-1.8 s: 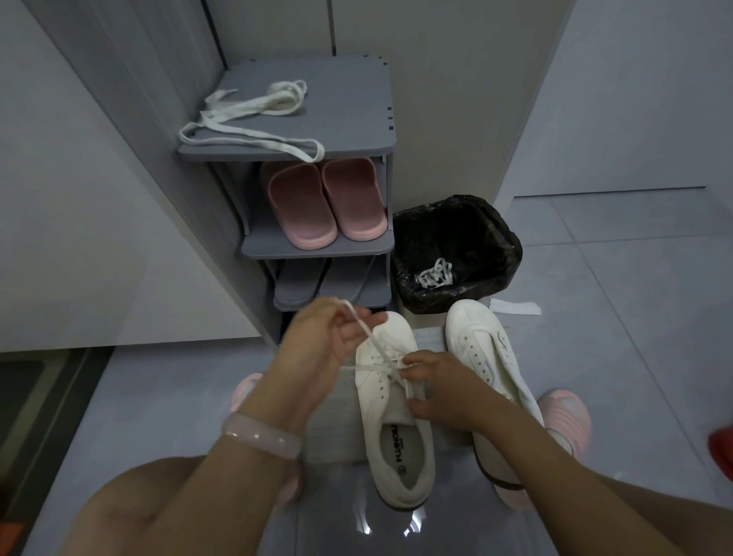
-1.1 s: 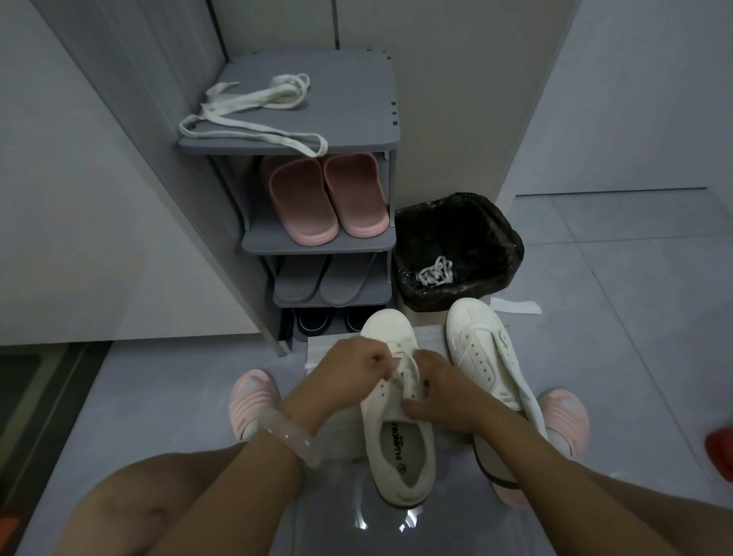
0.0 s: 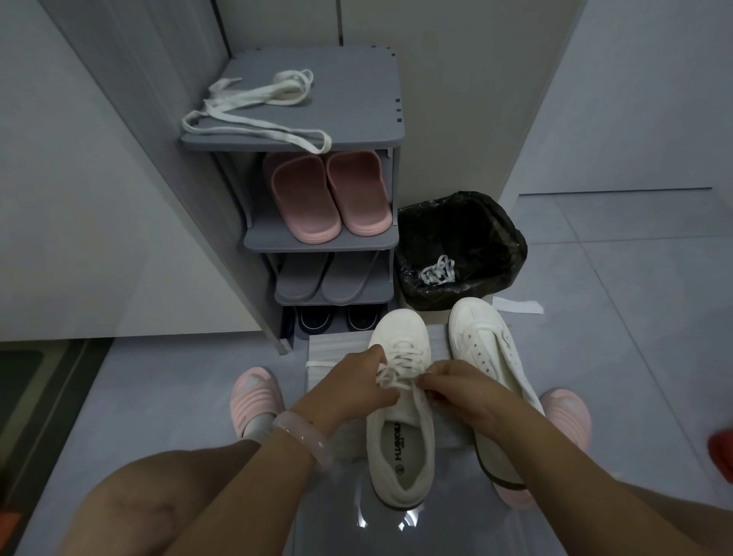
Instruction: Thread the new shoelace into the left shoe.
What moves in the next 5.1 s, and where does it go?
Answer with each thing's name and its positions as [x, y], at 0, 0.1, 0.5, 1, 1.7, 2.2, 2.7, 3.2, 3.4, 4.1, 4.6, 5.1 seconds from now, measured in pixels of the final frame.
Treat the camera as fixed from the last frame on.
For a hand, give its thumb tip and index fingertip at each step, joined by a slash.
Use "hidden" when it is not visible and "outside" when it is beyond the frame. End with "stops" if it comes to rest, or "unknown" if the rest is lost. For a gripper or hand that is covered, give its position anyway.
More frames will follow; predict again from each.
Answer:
white flat shoelace: [400, 367] [401, 367] [405, 366] [406, 365] [408, 369] [418, 374] [406, 357] [419, 345] [417, 354] [417, 349] [413, 350] [419, 364]
left hand: [399, 390]/[386, 371] [403, 391]/[390, 371] [407, 389]/[399, 371] [410, 379]/[407, 377] [417, 366]/[417, 365] [374, 363]/[374, 357] [376, 349]/[383, 354] [352, 375]/[349, 388] [372, 363]/[381, 369] [388, 371]/[395, 371] [394, 380]/[382, 357] [387, 380]/[375, 362]
right hand: [413, 378]/[421, 382] [420, 377]/[427, 378] [417, 370]/[417, 369] [431, 364]/[421, 354] [400, 395]/[392, 359] [477, 322]/[480, 342] [425, 333]/[419, 333] [482, 292]/[457, 289] [445, 337]/[447, 309] [407, 377]/[395, 370] [402, 374]/[399, 383] [508, 317]/[518, 299]

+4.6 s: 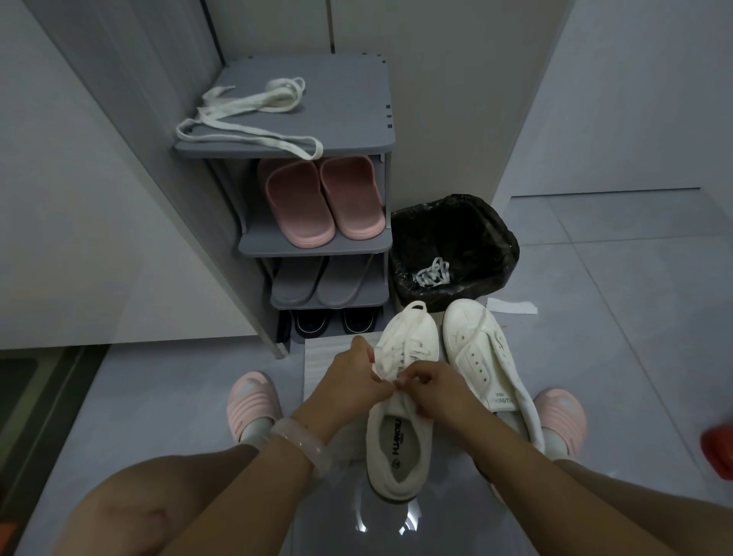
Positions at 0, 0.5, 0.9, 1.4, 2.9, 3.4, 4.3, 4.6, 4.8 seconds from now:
white flat shoelace: [407, 352] [413, 366] [403, 364] [409, 366] [414, 369] [418, 370] [439, 377] [421, 362] [416, 369]
left hand: [388, 382]/[376, 359] [382, 382]/[370, 364] [381, 381]/[369, 368] [396, 374]/[397, 361] [400, 386]/[408, 363] [421, 403]/[422, 405] [407, 386]/[426, 363] [363, 355]/[366, 352] [319, 332]/[311, 337]
right hand: [397, 376]/[393, 384] [499, 318]/[509, 300] [427, 401]/[420, 384] [443, 364]/[426, 333] [416, 401]/[435, 407] [429, 387]/[423, 392] [484, 296]/[470, 309] [473, 308]/[457, 315] [511, 284]/[478, 298]

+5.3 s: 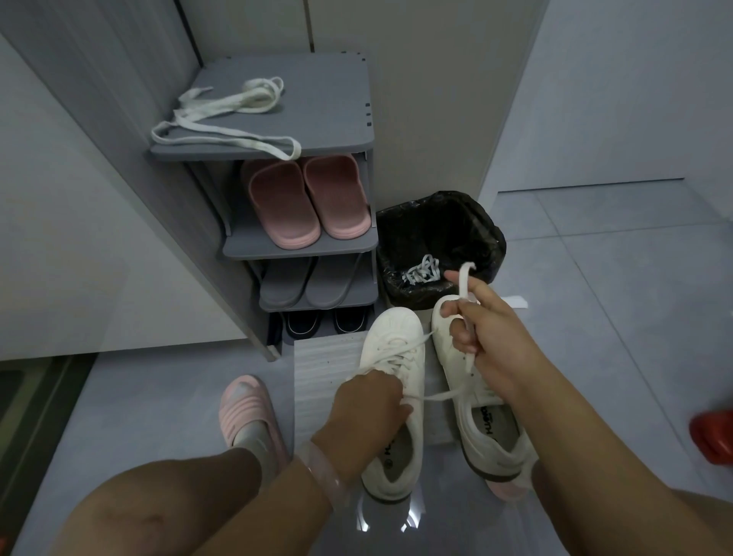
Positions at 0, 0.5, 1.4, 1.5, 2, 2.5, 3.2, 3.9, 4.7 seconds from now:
white canvas sneaker: [392, 404] [388, 398] [382, 388] stops
white flat shoelace: [421, 367] [418, 359] [391, 347] [392, 347] [391, 346] [390, 345] [373, 353] [375, 359] [391, 355]
left hand: [410, 392]/[392, 391] [399, 375]/[387, 389] [377, 380]/[394, 374] [382, 383]/[395, 376] [380, 383]/[393, 376] [387, 382]/[396, 376] [338, 307]/[346, 321] [341, 330]/[331, 349] [383, 373]/[382, 376]
right hand: [458, 303]/[439, 281] [454, 299]/[435, 294] [416, 371]/[408, 372] [415, 377]/[408, 375] [399, 370]/[396, 362] [400, 367]/[395, 359] [385, 388]/[392, 329] [388, 389]/[401, 328] [398, 366]/[392, 372]

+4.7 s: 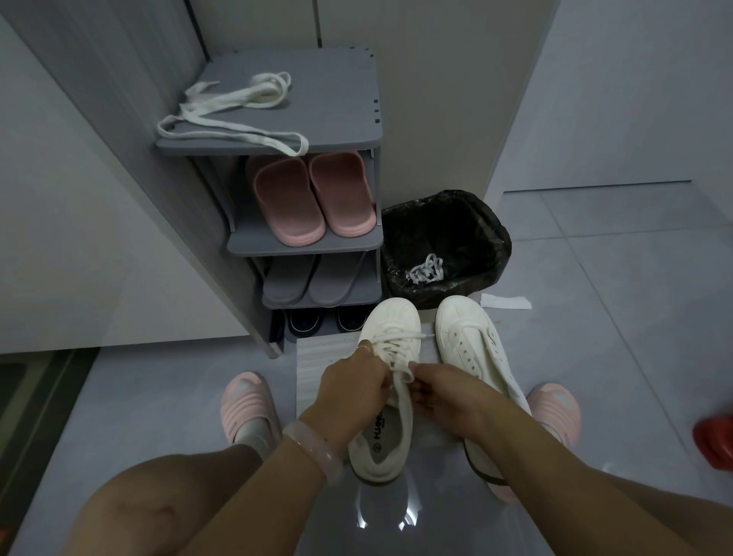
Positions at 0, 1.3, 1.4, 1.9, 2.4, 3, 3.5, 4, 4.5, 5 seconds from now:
white flat shoelace: [395, 355] [415, 370] [403, 368] [389, 367] [399, 353] [341, 346] [376, 352] [388, 349] stops
left hand: [386, 373]/[385, 376] [363, 359]/[365, 348] [361, 366]/[362, 370] [386, 332]/[395, 339] [396, 349]/[385, 347] [153, 199]/[184, 208] [349, 339]/[355, 347] [354, 358]/[363, 365] [367, 366]/[370, 367] [379, 378]/[367, 364]
right hand: [402, 367]/[396, 373] [509, 288]/[504, 291] [489, 324]/[503, 328] [372, 390]/[365, 376] [410, 355]/[401, 357] [384, 376]/[378, 349] [383, 370]/[378, 355] [395, 370]/[372, 355] [383, 374]/[378, 368] [380, 372]/[377, 375]

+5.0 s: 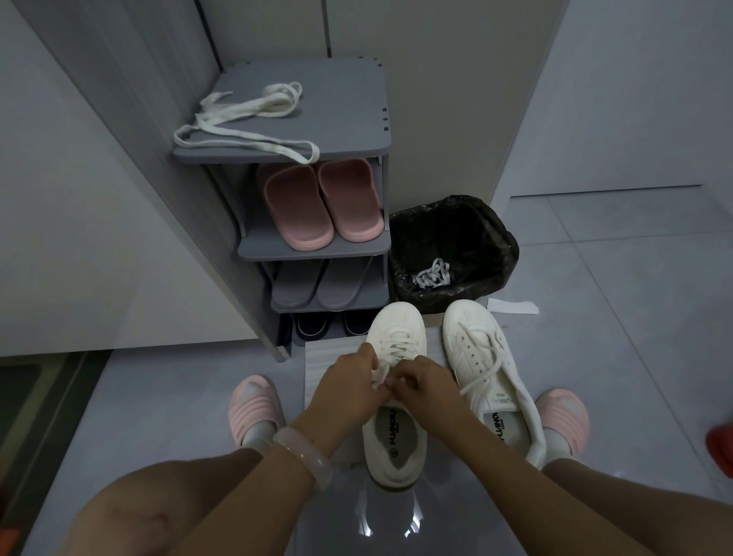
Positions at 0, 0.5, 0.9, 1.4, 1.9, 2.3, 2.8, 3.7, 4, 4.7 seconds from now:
white flat shoelace: [395, 357] [410, 361] [402, 362] [400, 363] [398, 363] [410, 367] [422, 362] [413, 355] [413, 354] [406, 377]
left hand: [388, 381]/[376, 368] [392, 373]/[381, 367] [380, 356]/[382, 355] [363, 368]/[380, 367] [391, 398]/[373, 414] [382, 402]/[367, 419] [422, 374]/[418, 378] [415, 341]/[418, 343] [407, 345]/[418, 340] [397, 371]/[392, 370]
right hand: [388, 375]/[385, 378] [471, 309]/[464, 311] [410, 386]/[421, 381] [414, 383]/[421, 391] [404, 380]/[401, 394] [467, 332]/[465, 351] [471, 303]/[447, 300] [427, 372]/[416, 324] [422, 359]/[421, 342] [415, 365]/[417, 366]

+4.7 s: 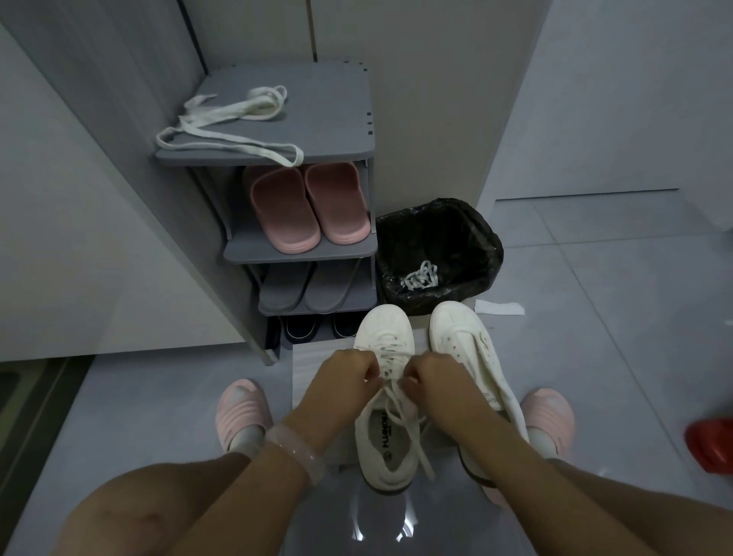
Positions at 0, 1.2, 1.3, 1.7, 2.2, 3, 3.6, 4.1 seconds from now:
left hand: [382, 372]/[378, 371] [372, 357]/[371, 365] [369, 354]/[368, 359] [371, 356]/[375, 359] [370, 347]/[373, 345] [374, 340]/[370, 340] [375, 342]/[372, 343] [367, 338]/[370, 332]
right hand: [401, 366]/[403, 367] [402, 361]/[401, 361] [401, 359]/[402, 357] [407, 354]/[402, 357] [405, 356]/[400, 353] [401, 350]/[396, 339] [413, 351]/[407, 342] [407, 358]/[402, 345]

